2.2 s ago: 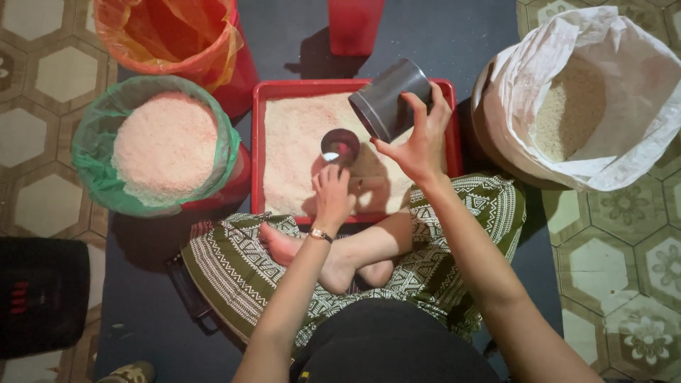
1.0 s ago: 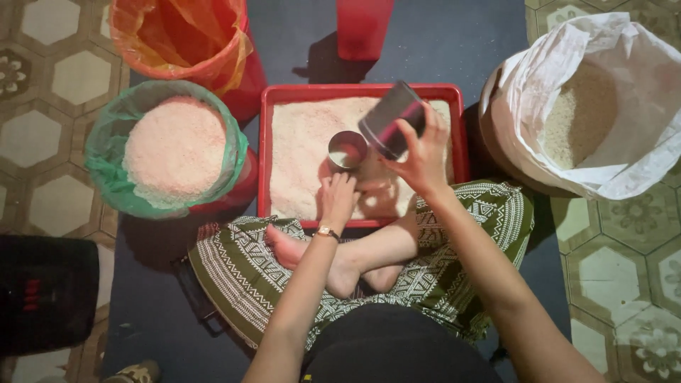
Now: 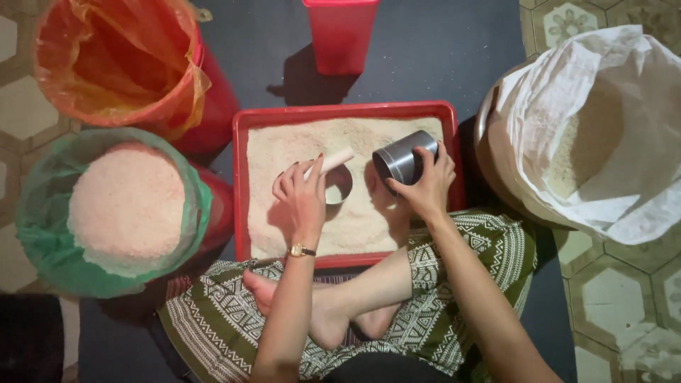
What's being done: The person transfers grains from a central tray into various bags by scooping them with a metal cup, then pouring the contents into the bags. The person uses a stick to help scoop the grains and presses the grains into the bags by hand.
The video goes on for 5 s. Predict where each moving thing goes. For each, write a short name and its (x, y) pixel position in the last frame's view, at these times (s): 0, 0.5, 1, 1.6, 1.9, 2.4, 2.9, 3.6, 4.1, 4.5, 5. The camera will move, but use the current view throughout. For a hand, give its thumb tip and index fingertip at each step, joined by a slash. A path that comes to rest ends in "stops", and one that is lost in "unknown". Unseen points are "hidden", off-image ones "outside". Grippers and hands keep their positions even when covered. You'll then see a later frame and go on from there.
large dark metal can: (406, 159) (407, 157) (408, 164) (408, 173) (411, 174) (408, 186) (408, 186) (408, 180) (405, 169) (416, 171) (411, 185)
small steel cup: (334, 185) (334, 185) (334, 185) (334, 185) (332, 178) (266, 182) (74, 172) (259, 195) (370, 216) (340, 184) (332, 205)
white stick: (322, 166) (326, 165) (343, 198) (351, 233) (315, 226) stops
left hand: (327, 173)/(326, 159) (331, 172)/(329, 161) (345, 195)/(344, 189) (352, 206)/(354, 202) (339, 203)/(338, 194) (260, 208)/(260, 202) (26, 232)/(62, 201) (243, 215)/(245, 220) (359, 231)/(356, 222) (334, 203)/(331, 193) (326, 209)/(323, 207)
right hand: (385, 182)/(415, 150) (386, 181)/(414, 150) (386, 181)/(415, 150) (386, 187)/(416, 155) (380, 199)/(398, 174) (344, 257)/(354, 254) (353, 257)/(355, 258) (393, 194)/(408, 169) (386, 189)/(413, 148) (398, 193)/(421, 155) (392, 206)/(414, 172)

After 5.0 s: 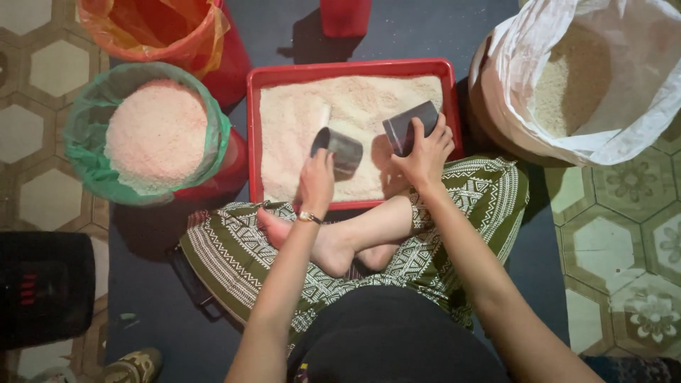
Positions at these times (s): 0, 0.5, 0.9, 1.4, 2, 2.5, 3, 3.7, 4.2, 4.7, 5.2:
large dark metal can: (412, 128) (396, 129) (406, 107) (372, 104) (403, 104) (403, 121) stops
small steel cup: (337, 151) (337, 147) (351, 143) (347, 144) stops
white stick: (323, 122) (323, 122) (323, 122) (323, 122) (323, 122) (316, 144) (315, 138) (314, 129) (332, 137) (355, 161) (352, 177)
left hand: (332, 156)/(329, 156) (333, 155)/(332, 151) (355, 165)/(355, 161) (324, 152)/(315, 149) (319, 153)/(314, 152) (308, 148)/(309, 147) (318, 153)/(321, 148) (321, 142)/(314, 141) (338, 145)/(335, 133) (352, 165)/(354, 157) (348, 165)/(351, 161)
right hand: (394, 155)/(415, 120) (380, 145)/(411, 117) (386, 136)/(422, 97) (369, 140)/(375, 102) (388, 137)/(410, 95) (383, 147)/(411, 110) stops

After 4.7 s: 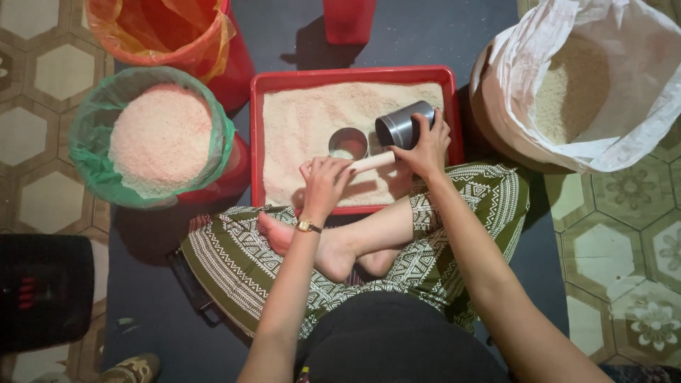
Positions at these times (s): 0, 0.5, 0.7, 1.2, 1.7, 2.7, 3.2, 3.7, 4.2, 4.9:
small steel cup: (348, 147) (347, 149) (343, 149) (227, 105) (147, 98) (109, 110) (180, 96) (290, 115) (324, 136) (350, 146)
white stick: (356, 166) (354, 182) stops
left hand: (353, 170)/(355, 163) (349, 170)/(352, 166) (346, 165)/(348, 162) (221, 137)/(223, 132) (122, 136)/(139, 125) (116, 152)/(132, 143) (154, 124)/(167, 131) (289, 127)/(292, 128) (333, 153)/(333, 152) (354, 167)/(354, 164)
right hand: (388, 147)/(412, 115) (385, 150)/(412, 116) (385, 149)/(411, 115) (383, 150)/(410, 115) (386, 152)/(411, 115) (385, 152)/(410, 115) (383, 150)/(409, 116) (383, 146)/(417, 110) (385, 144)/(419, 109) (390, 142)/(431, 116)

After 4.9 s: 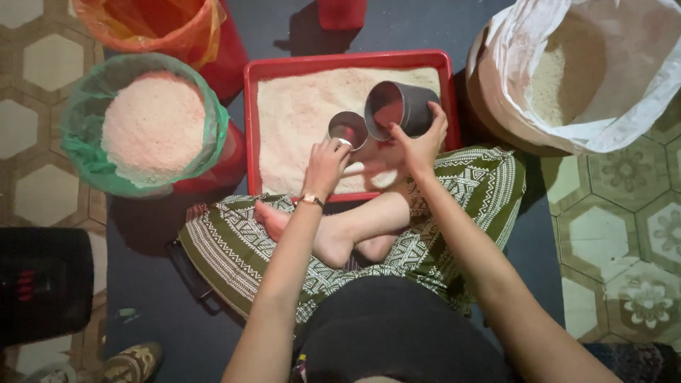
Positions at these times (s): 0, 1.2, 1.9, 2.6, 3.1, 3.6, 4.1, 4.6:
large dark metal can: (401, 110) (382, 108) (404, 119) stops
small steel cup: (347, 132) (352, 119) stops
left hand: (351, 153)/(351, 151) (373, 180)/(369, 165) (337, 183)/(329, 176) (374, 189)/(367, 182) (357, 189)/(350, 181) (353, 194)/(347, 189) (361, 203)/(352, 211) (352, 215)/(335, 228)
right hand: (387, 128)/(429, 102) (369, 141)/(391, 103) (338, 182)/(347, 177) (396, 188)/(395, 178) (376, 190)/(379, 183) (376, 194)/(378, 186) (374, 189)/(377, 183) (378, 191)/(383, 184)

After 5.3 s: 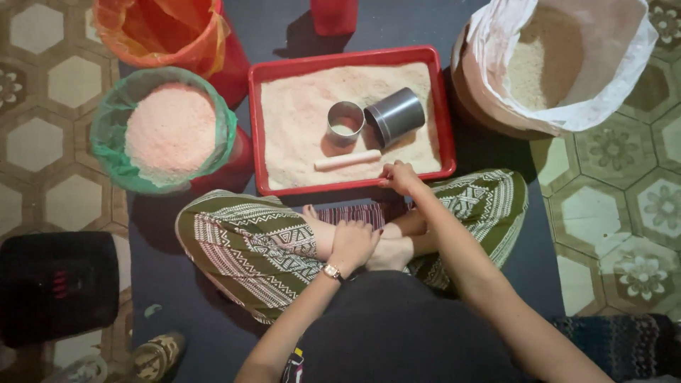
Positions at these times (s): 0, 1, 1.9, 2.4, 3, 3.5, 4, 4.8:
large dark metal can: (395, 116) (395, 116) (395, 116) (395, 116) (382, 125) (392, 114) (381, 126) (360, 92)
small steel cup: (345, 122) (345, 122) (325, 128) (147, 98) (223, 94) (295, 145) (303, 138) (347, 141)
left hand: (380, 230)/(369, 234) (342, 199)/(342, 191) (335, 146)/(331, 143) (121, 118)/(130, 115) (195, 108)/(203, 111) (299, 151)/(299, 145) (306, 147)/(306, 141) (343, 175)/(337, 158)
right hand: (377, 185)/(383, 177) (383, 200)/(384, 192) (381, 198)/(385, 191) (377, 198)/(381, 191) (366, 152)/(382, 112) (375, 141)/(400, 100) (377, 134)/(405, 105) (366, 136)/(366, 82)

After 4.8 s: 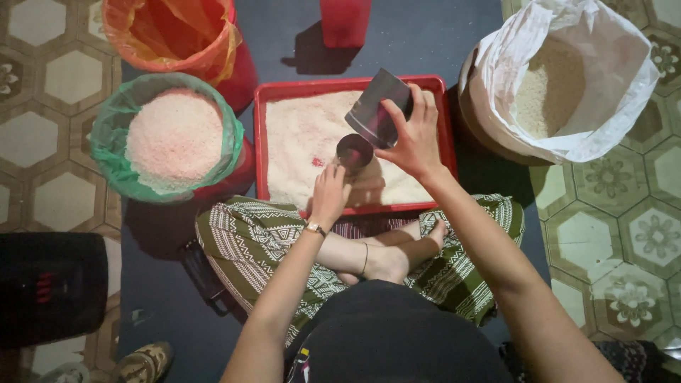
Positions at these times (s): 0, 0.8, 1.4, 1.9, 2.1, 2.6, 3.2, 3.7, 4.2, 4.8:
large dark metal can: (379, 107) (401, 133) (413, 123) stops
small steel cup: (354, 153) (354, 157) (354, 157) (354, 157) (351, 154) (297, 124) (167, 97) (139, 98) (190, 110) (319, 146)
white stick: hidden (354, 193) (356, 131) (362, 178) (355, 179) stops
left hand: (348, 186)/(344, 169) (352, 197)/(349, 189) (354, 141)/(353, 132) (360, 185)/(362, 167) (355, 173)/(354, 167) (297, 147)/(299, 144) (142, 122)/(139, 113) (131, 129)/(144, 129) (208, 134)/(202, 135) (326, 163)/(328, 156)
right hand: (377, 150)/(382, 99) (388, 159)/(404, 124) (401, 177)/(415, 157) (400, 179)/(413, 157) (401, 179)/(414, 157) (398, 176)/(402, 171) (394, 186)/(396, 184) (393, 188)/(395, 186) (392, 189)/(394, 187) (389, 186)/(389, 182)

